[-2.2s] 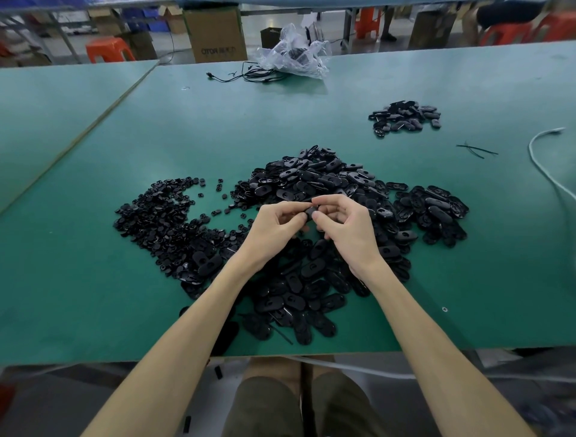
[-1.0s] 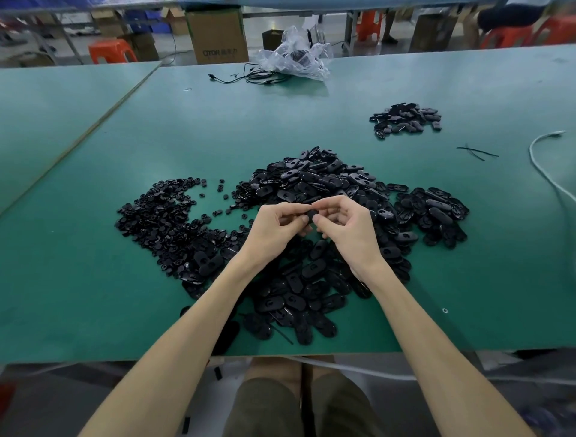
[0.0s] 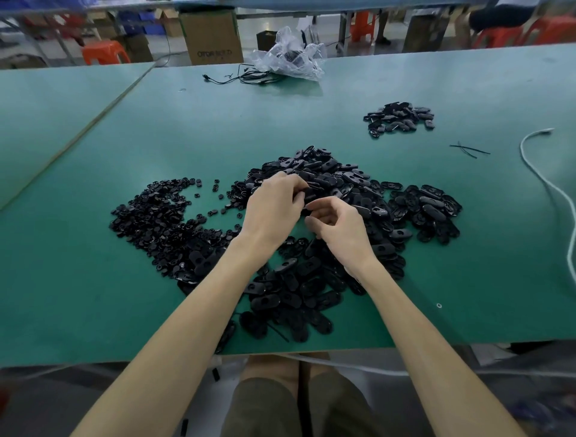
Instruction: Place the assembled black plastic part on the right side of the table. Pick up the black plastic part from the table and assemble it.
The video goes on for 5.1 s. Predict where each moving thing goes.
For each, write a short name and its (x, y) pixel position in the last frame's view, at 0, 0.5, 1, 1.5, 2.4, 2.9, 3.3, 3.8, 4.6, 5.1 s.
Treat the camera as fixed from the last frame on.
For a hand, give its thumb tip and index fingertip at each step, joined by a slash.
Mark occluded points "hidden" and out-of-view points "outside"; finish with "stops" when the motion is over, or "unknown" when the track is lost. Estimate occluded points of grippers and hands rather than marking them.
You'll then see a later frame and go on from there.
left hand: (300, 192)/(306, 187) (363, 184)/(368, 177) (379, 180)/(393, 172) (255, 197)/(273, 191) (265, 218)/(269, 218) (261, 208)/(265, 206) (241, 192)/(239, 188) (287, 208)/(283, 196) (294, 216)/(294, 205) (295, 216)/(295, 206)
right hand: (307, 219)/(309, 208) (323, 223)/(319, 221) (309, 224)/(308, 216) (286, 238)/(287, 221) (305, 213)/(300, 212) (301, 214)/(303, 218) (306, 213)/(304, 214) (307, 212)/(305, 213) (304, 212)/(304, 211) (303, 216)/(303, 215)

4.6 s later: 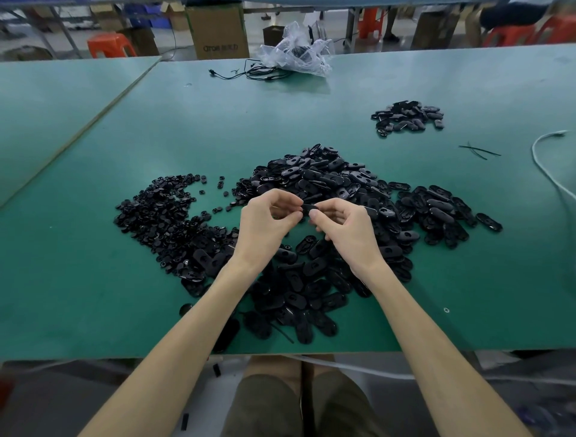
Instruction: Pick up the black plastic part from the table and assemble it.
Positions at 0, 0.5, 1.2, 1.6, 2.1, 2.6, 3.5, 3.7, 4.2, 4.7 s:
black oval plastic part: (306, 209) (308, 209) (303, 207) (304, 200) (302, 203) (311, 213) (314, 218) stops
left hand: (300, 215)/(300, 205) (301, 215)/(302, 205) (301, 211)/(291, 195) (303, 197)/(301, 198) (301, 204)/(302, 196) (310, 219)/(307, 209) (310, 221)/(311, 216) (308, 223)/(310, 218) (310, 223)/(313, 217) (311, 221)/(315, 211)
right hand: (310, 212)/(310, 210) (309, 215)/(310, 215) (307, 215)/(307, 213) (305, 211)/(307, 211) (320, 196)/(316, 212) (313, 203)/(311, 209) (314, 203)/(316, 217) (310, 206)/(315, 219) (312, 206)/(320, 220) (315, 204)/(323, 219)

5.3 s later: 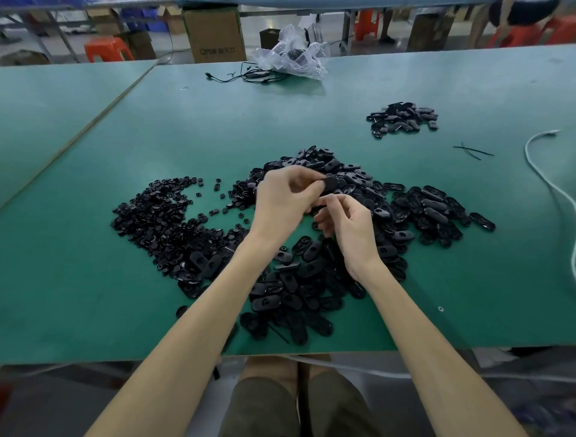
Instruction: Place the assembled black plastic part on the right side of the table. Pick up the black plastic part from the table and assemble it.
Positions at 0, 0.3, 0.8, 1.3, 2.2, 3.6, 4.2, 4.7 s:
black oval plastic part: (329, 184) (412, 196) (440, 214) stops
left hand: (317, 186)/(321, 182) (393, 193)/(402, 190) (410, 208)/(419, 205) (321, 175)/(342, 166) (262, 228)/(256, 230) (288, 215)/(293, 210) stops
right hand: (329, 197)/(318, 207) (329, 211)/(317, 209) unknown

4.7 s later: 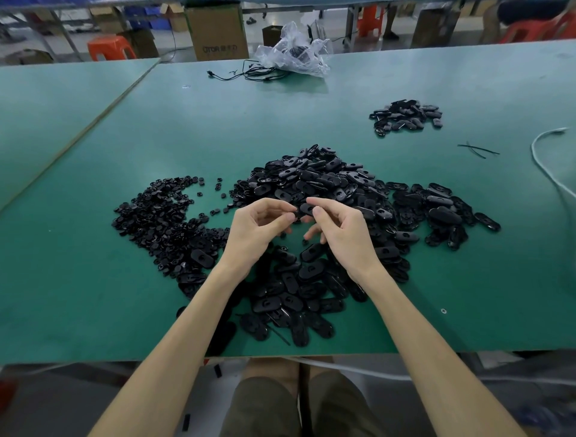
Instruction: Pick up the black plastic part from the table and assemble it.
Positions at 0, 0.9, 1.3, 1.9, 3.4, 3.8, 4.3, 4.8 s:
black oval plastic part: (306, 209) (300, 214) (299, 216) (297, 215) (293, 218) (294, 220) (291, 223) (296, 218)
left hand: (293, 217)/(292, 211) (293, 221)/(288, 216) (293, 221)/(288, 215) (295, 218)/(290, 209) (291, 224)/(301, 209) (288, 225)/(299, 211) (285, 228)/(299, 216) (291, 225)/(297, 212)
right hand: (317, 208)/(307, 200) (303, 223)/(301, 212) (300, 225)/(300, 216) (300, 228)/(304, 219) (304, 222)/(306, 208) (303, 224)/(305, 211) (302, 226)/(303, 217) (301, 223)/(304, 210)

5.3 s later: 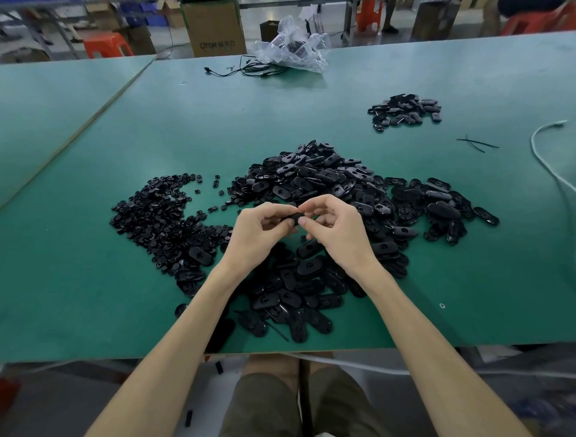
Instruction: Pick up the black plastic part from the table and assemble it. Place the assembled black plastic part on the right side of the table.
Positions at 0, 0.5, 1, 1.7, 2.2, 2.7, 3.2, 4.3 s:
black oval plastic part: (293, 217) (293, 209) (305, 192) (343, 173) (376, 184) (407, 196) stops
left hand: (289, 224)/(296, 211) (286, 215)/(291, 205) (298, 196)/(302, 189) (336, 178)/(342, 171) (418, 189)/(418, 168) (286, 185)/(303, 173) (273, 221)/(270, 217) (266, 213)/(261, 209)
right hand: (300, 221)/(301, 210) (301, 218)/(305, 204) (303, 217)/(303, 210) (308, 216)/(308, 211) (328, 210)/(323, 204) (302, 222)/(301, 209) (282, 246)/(287, 228) (278, 249)/(276, 241)

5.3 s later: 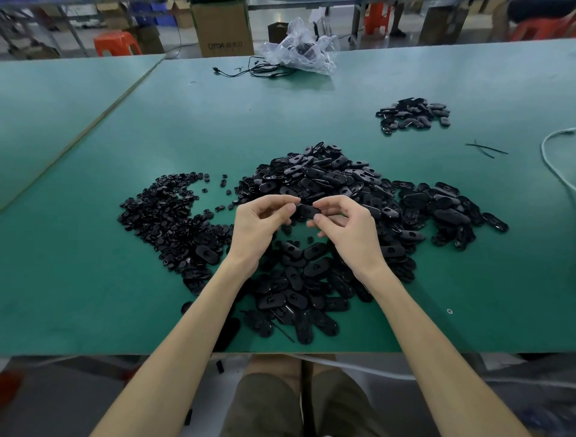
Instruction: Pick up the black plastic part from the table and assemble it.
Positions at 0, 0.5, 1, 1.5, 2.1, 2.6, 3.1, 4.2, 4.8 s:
left hand: (292, 207)/(295, 202) (294, 214)/(294, 206) (296, 214)/(295, 205) (298, 216)/(299, 210) (303, 218)/(303, 215) (308, 221)/(298, 198) (305, 225)/(304, 212) (309, 218)/(308, 209) (302, 227)/(304, 220)
right hand: (316, 217)/(316, 207) (314, 218)/(317, 207) (312, 218)/(316, 208) (305, 223)/(312, 212) (310, 223)/(316, 218) (311, 224)/(314, 217) (310, 221)/(310, 213) (315, 216)/(315, 209) (311, 219)/(309, 215)

